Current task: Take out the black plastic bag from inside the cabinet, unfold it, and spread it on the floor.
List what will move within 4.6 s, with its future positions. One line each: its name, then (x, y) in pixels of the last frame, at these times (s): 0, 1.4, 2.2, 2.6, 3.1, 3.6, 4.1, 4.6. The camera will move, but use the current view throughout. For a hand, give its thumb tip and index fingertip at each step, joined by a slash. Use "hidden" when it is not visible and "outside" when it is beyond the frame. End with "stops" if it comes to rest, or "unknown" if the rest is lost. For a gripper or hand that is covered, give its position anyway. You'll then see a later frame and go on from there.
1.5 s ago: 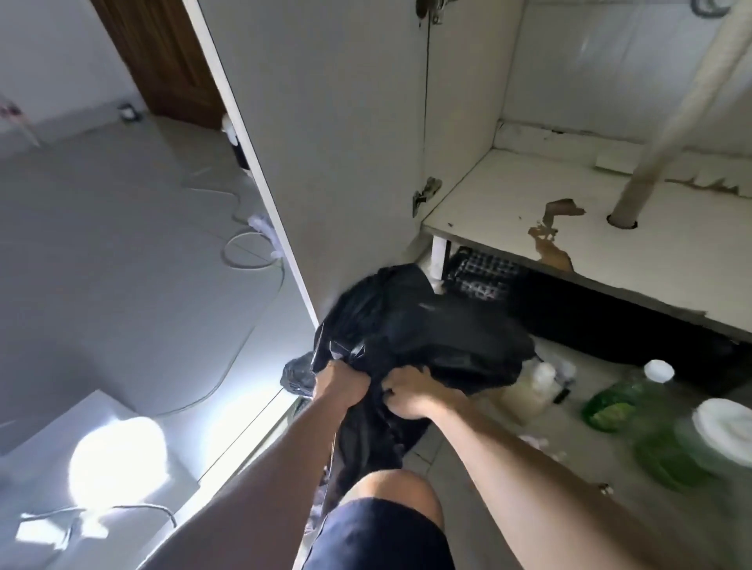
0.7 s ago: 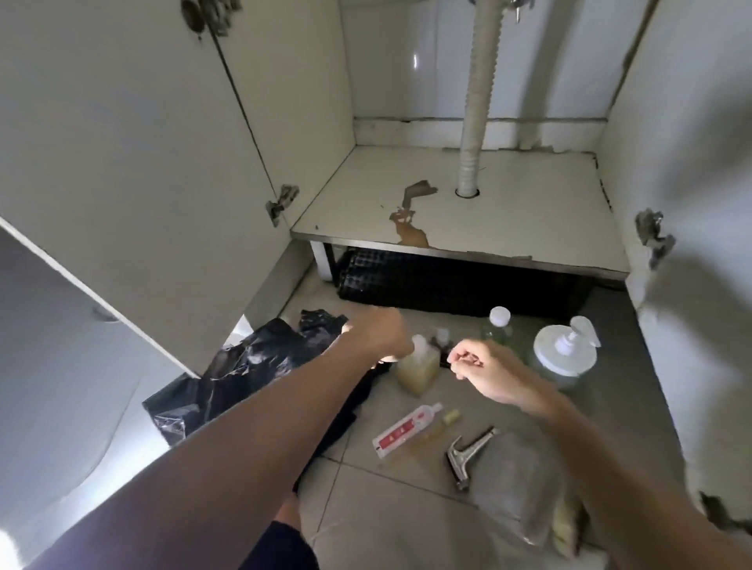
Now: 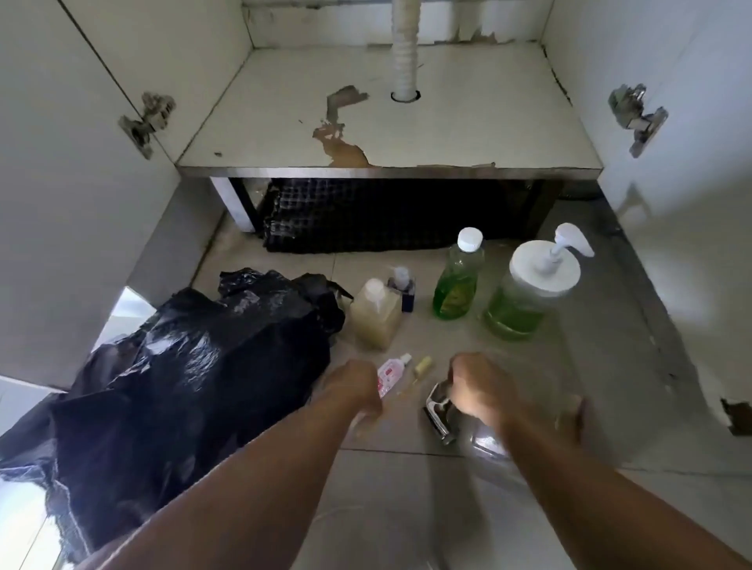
red and white toothpaste tube: (388, 376) (489, 317) (515, 407) (524, 401) (524, 401) (492, 422) (426, 377) hidden
yellow toothbrush: (411, 378) (483, 298) (537, 392) (537, 401) (537, 401) (511, 416) (447, 407) hidden
chrome sprayer head: (439, 409) (546, 389) (534, 431) (526, 431) (526, 431) (505, 441) (419, 412) hidden
clear plastic container: (517, 429) (517, 429) (517, 429) (516, 420) (519, 422) (481, 434) (421, 399) (414, 181)
left hand: (379, 412)/(367, 386) (462, 367)/(477, 352) (503, 421)/(485, 411) (478, 406)/(475, 394) (488, 406)/(490, 401) (471, 473)/(479, 466) (357, 377)/(370, 368) outside
right hand: (453, 380)/(454, 375) (531, 382)/(542, 385) (545, 429)/(534, 431) (543, 426)/(544, 443) (559, 423)/(561, 435) (526, 417)/(541, 409) (487, 343)/(481, 364) outside/(548, 48)

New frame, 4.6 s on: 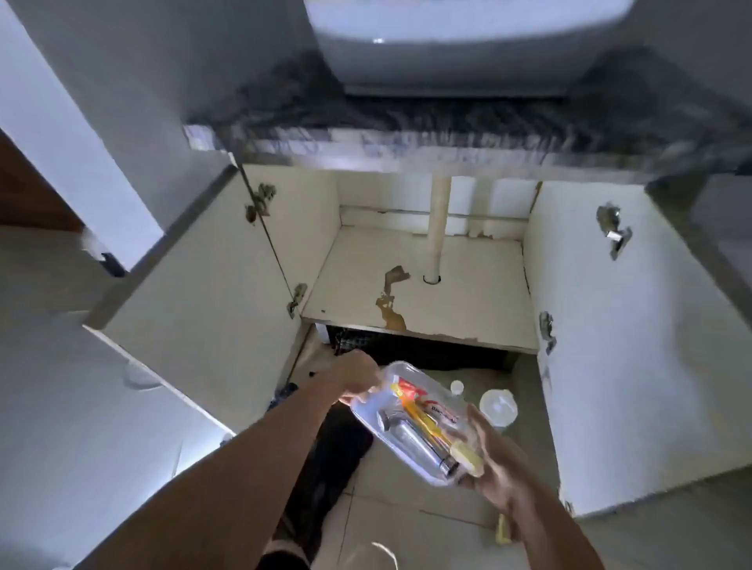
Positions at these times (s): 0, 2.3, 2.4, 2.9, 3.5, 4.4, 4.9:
red and white toothpaste tube: (423, 402) (238, 76) (238, 76) (238, 76) hidden hidden hidden
yellow toothbrush: (435, 431) (211, 69) (211, 69) (211, 69) hidden hidden hidden
clear plastic container: (417, 423) (243, 87) (243, 87) (243, 87) hidden hidden hidden
large pump bottle of green soap: (497, 409) (497, 409) (497, 409) (497, 409) (497, 409) (489, 414) (512, 355)
left hand: (377, 380)/(377, 380) (181, 64)/(195, 68) (221, 105)/(225, 101) (443, 428)/(434, 438) (486, 406)/(465, 396) (479, 431)/(481, 405) (493, 367)/(503, 333)
right hand: (464, 405)/(441, 411) (275, 80)/(287, 85) (323, 123)/(329, 125) (560, 482)/(557, 477) (521, 431)/(533, 427) (482, 430)/(494, 398) (501, 359)/(515, 334)

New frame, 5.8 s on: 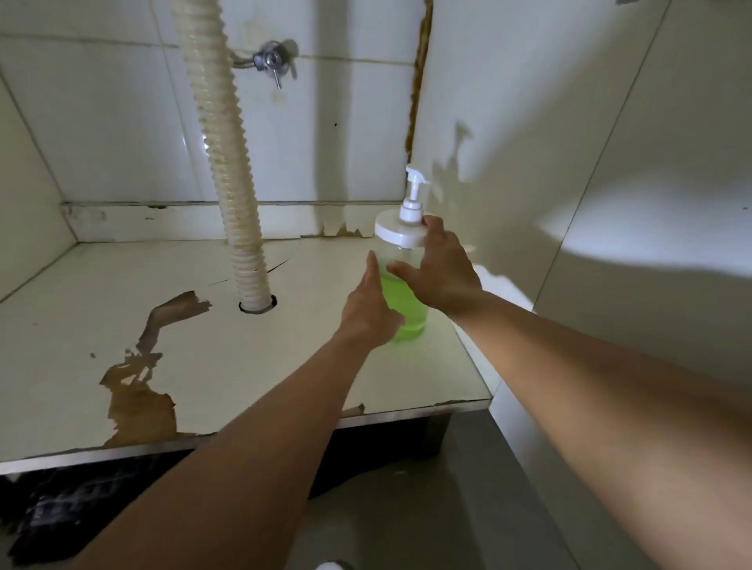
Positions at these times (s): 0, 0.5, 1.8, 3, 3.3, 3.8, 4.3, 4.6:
green dish soap bottle: outside outside outside (348, 300) (347, 289) (344, 269) (346, 275) (346, 275)
cream square pump bottle: hidden hidden outside (275, 346) (288, 327) (292, 303) stops
left hand: (401, 317)/(368, 251) (330, 363)/(310, 322) outside (291, 340)/(251, 245) (303, 347)/(262, 292) (302, 328)/(266, 276) (286, 376)/(252, 328) outside/(230, 524)
right hand: (388, 263)/(420, 219) (386, 256)/(421, 196) outside (335, 270)/(342, 221) (327, 264)/(339, 216) (334, 248)/(354, 202) (339, 398)/(353, 345) outside

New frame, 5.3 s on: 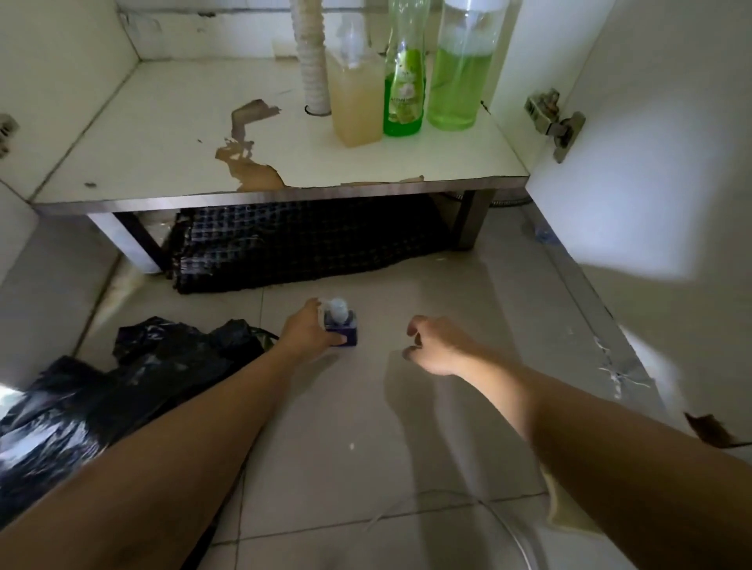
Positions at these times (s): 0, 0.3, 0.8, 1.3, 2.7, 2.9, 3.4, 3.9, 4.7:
pile of black plastic bags: (117, 400) (117, 400) (95, 438) outside stops
small blue pump bottle: (341, 326) (340, 322) (337, 323) (342, 333) (320, 119) (316, 112) stops
small yellow pump bottle: hidden hidden (255, 357) (263, 358) (266, 123) (266, 110) stops
worn yellow sponge: (566, 503) (566, 503) (566, 503) (566, 503) (566, 503) (566, 503) (566, 503) (566, 503) (550, 429)
left hand: (345, 338)/(320, 302) (308, 351)/(315, 333) (253, 359)/(232, 314) (258, 368)/(247, 341) (278, 141)/(246, 106) (273, 132)/(243, 108) (269, 127)/(257, 108) (372, 186)/(358, 135) (378, 233)/(369, 171)
right hand: (404, 348)/(410, 331) (349, 333)/(352, 303) (341, 329)/(347, 313) (344, 338)/(344, 326) (309, 147)/(312, 123) (312, 146)/(318, 120) (325, 154)/(321, 135) (487, 345)/(493, 332) (529, 425)/(559, 409)

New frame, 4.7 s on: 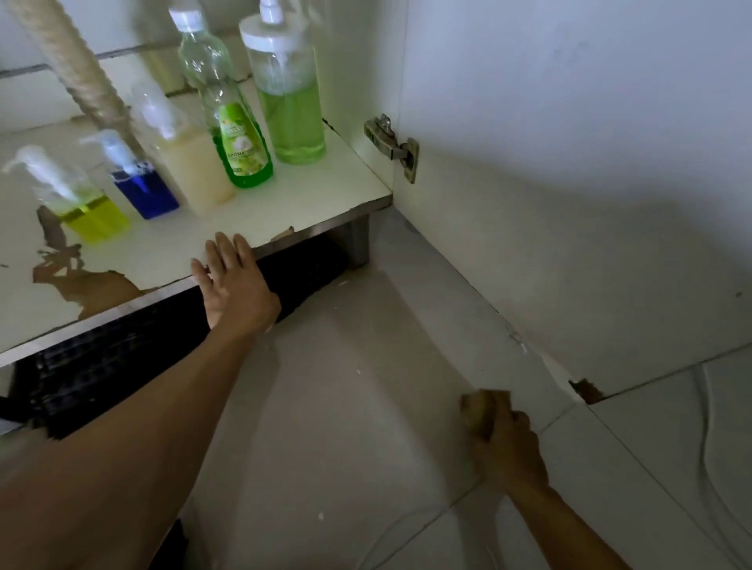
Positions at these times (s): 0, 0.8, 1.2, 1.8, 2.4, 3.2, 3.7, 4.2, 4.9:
black plastic bag: hidden hidden outside outside outside outside (316, 510) outside outside
worn yellow sponge: (484, 414) (303, 189) hidden hidden (311, 185) stops
left hand: (269, 294)/(233, 237) (263, 287)/(230, 233) (78, 534)/(91, 502) outside outside outside (145, 476)/(215, 444) outside (353, 544)/(202, 411)
right hand: (466, 422)/(485, 393) (285, 216)/(264, 174) (130, 417)/(112, 400) outside outside (220, 478)/(305, 251) outside/(342, 524) (399, 409)/(369, 408) (344, 561)/outside

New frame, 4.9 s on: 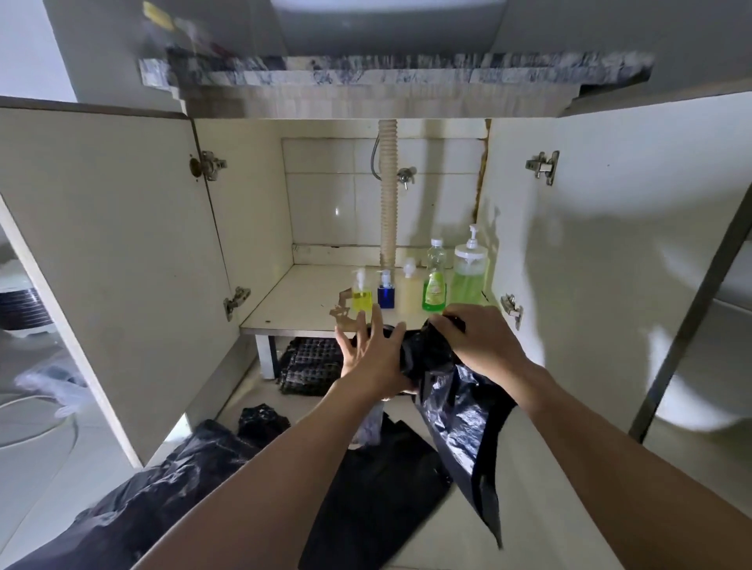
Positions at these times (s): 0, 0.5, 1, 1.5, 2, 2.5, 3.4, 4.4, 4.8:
black plastic bag: (458, 405) (463, 430) (459, 442) (454, 348) (445, 449) (469, 496) stops
black plastic bag: (376, 499) (376, 499) (376, 499) (376, 499) (376, 499) (376, 499) (344, 400) (421, 420) (425, 411)
left hand: (421, 384)/(403, 322) (363, 364)/(377, 360) (375, 439)/(367, 419) (378, 329)/(392, 319) (395, 513)/(413, 479) (430, 511)/(414, 514) (314, 416)/(316, 414) (409, 370)/(390, 361) (400, 387)/(380, 361)
right hand: (432, 312)/(448, 338) (470, 370)/(460, 355) (488, 378)/(483, 381) (528, 317)/(503, 304) (521, 490)/(514, 496) (494, 542)/(489, 526) (352, 477)/(358, 450) (473, 355)/(469, 364) (472, 339)/(466, 335)

